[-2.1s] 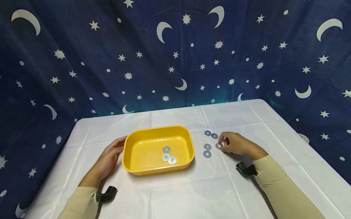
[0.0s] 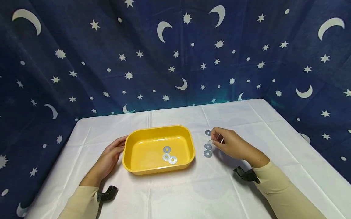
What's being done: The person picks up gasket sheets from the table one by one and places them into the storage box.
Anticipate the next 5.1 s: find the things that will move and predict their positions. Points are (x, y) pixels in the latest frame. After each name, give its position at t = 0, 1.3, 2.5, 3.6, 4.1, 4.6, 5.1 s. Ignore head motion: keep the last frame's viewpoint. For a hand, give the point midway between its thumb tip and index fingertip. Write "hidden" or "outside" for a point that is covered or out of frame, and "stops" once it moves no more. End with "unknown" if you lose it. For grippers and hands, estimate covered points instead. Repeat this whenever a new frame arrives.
silver metal washer gasket: (211, 142) (191, 147) (176, 153) (159, 159) stops
right hand: (214, 143) (194, 147) (179, 154) (160, 159) (161, 158) (159, 157) (161, 144)

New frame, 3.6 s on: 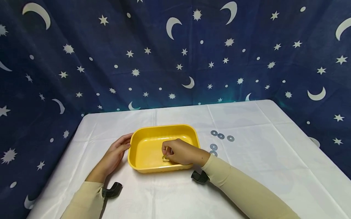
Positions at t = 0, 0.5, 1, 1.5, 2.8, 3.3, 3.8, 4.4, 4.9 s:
right hand: (166, 158) (167, 157) (165, 156) (167, 144) (189, 138) (194, 134) (214, 124) (222, 134) (223, 136)

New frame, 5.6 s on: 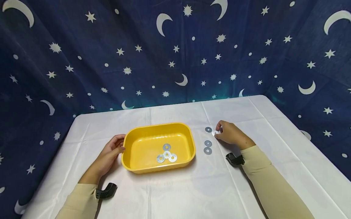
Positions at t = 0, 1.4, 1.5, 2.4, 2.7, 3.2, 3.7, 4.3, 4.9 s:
silver metal washer gasket: (217, 132) (213, 131) (213, 131) (211, 131) (212, 131) (213, 130) (206, 124) (178, 135) (161, 147)
right hand: (218, 134) (215, 132) (215, 132) (214, 132) (214, 132) (214, 129) (207, 124) (179, 136) (162, 147)

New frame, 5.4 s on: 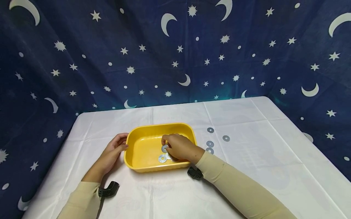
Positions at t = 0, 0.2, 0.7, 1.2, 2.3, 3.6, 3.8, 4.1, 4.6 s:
right hand: (166, 148) (166, 147) (171, 139) (189, 135) (195, 135) (198, 135) (201, 136) (208, 140) (212, 144)

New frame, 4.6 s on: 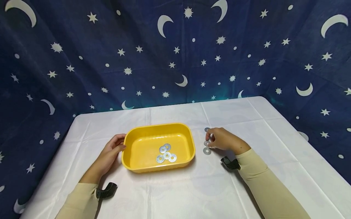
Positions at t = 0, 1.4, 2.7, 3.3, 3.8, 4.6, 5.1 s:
silver metal washer gasket: (207, 144) (201, 139) (187, 144) (182, 154) stops
right hand: (209, 144) (203, 138) (189, 145) (189, 145) (194, 140) (209, 150) (211, 153)

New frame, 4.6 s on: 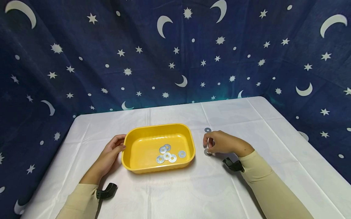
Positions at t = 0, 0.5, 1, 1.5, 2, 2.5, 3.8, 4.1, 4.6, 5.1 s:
silver metal washer gasket: (207, 152) (207, 152) (207, 152) (205, 148) (199, 138) (180, 139) (172, 150) stops
right hand: (209, 150) (211, 153) (209, 152) (207, 146) (201, 138) (181, 139) (172, 149) (172, 149) (182, 131) (206, 124)

